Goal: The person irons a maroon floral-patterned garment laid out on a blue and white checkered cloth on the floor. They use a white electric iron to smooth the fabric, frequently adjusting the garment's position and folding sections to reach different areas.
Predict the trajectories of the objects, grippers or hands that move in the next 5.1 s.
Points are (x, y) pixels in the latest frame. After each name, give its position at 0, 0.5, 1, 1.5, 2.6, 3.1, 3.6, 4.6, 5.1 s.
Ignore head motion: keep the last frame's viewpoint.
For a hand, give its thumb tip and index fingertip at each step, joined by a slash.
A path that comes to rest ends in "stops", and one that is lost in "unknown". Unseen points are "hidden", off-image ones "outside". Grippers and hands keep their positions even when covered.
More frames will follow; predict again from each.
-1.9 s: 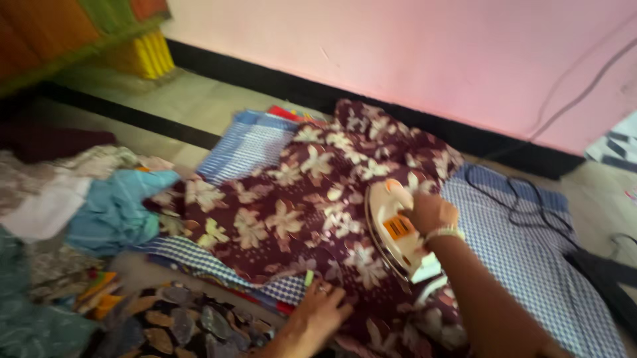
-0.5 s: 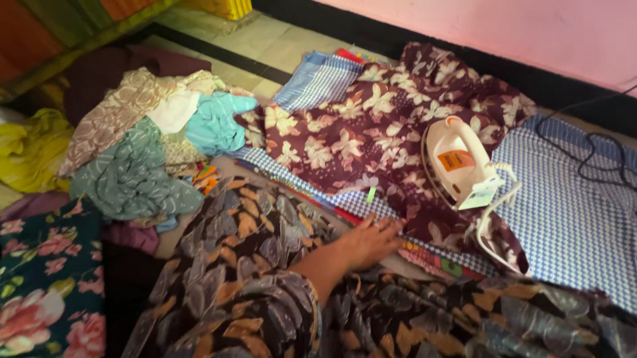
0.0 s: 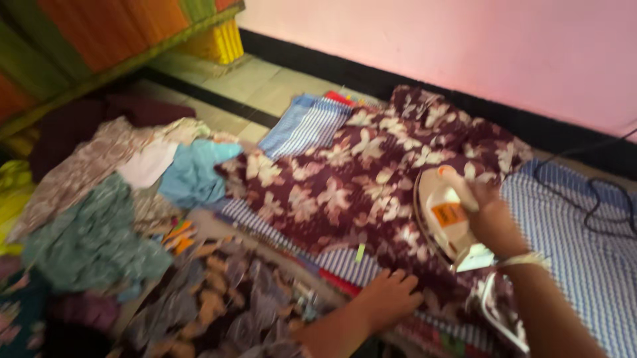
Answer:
white electric iron: (451, 216) (460, 224) (456, 265) (421, 251) (415, 256) (414, 236) (425, 259) (410, 214) (422, 246)
maroon floral garment: (378, 189) (388, 192) (389, 192) (379, 186) (372, 183) (374, 175) (374, 175) (371, 184) (378, 184)
left hand: (409, 315)/(418, 302) (388, 315)/(399, 309) (346, 298)/(362, 285) (295, 233)/(309, 224) (294, 234)/(293, 233) (300, 226)/(315, 204) (297, 238)/(311, 217) (314, 228)/(311, 226) (303, 240)/(314, 223)
right hand: (465, 208)/(464, 192) (470, 220)/(464, 186) (468, 260)/(468, 222) (443, 264)/(436, 218) (427, 246)/(428, 209) (424, 234)/(424, 201) (431, 246)/(439, 213) (421, 206)/(432, 180) (433, 227)/(456, 204)

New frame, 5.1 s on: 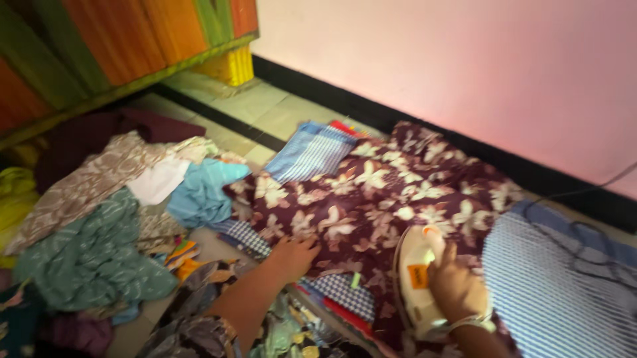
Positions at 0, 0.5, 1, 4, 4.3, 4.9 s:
white electric iron: (423, 279) (433, 295) (422, 225) (450, 251) (450, 251) (474, 259)
left hand: (307, 264)/(318, 248) (317, 270)/(336, 249) (326, 263)/(335, 250) (380, 273)/(383, 261) (355, 258)/(355, 237) (380, 281)/(377, 252)
right hand: (432, 261)/(454, 241) (434, 278)/(456, 260) (433, 223)/(448, 221) (485, 285)/(496, 275) (497, 286)/(508, 278) (453, 254)/(474, 234)

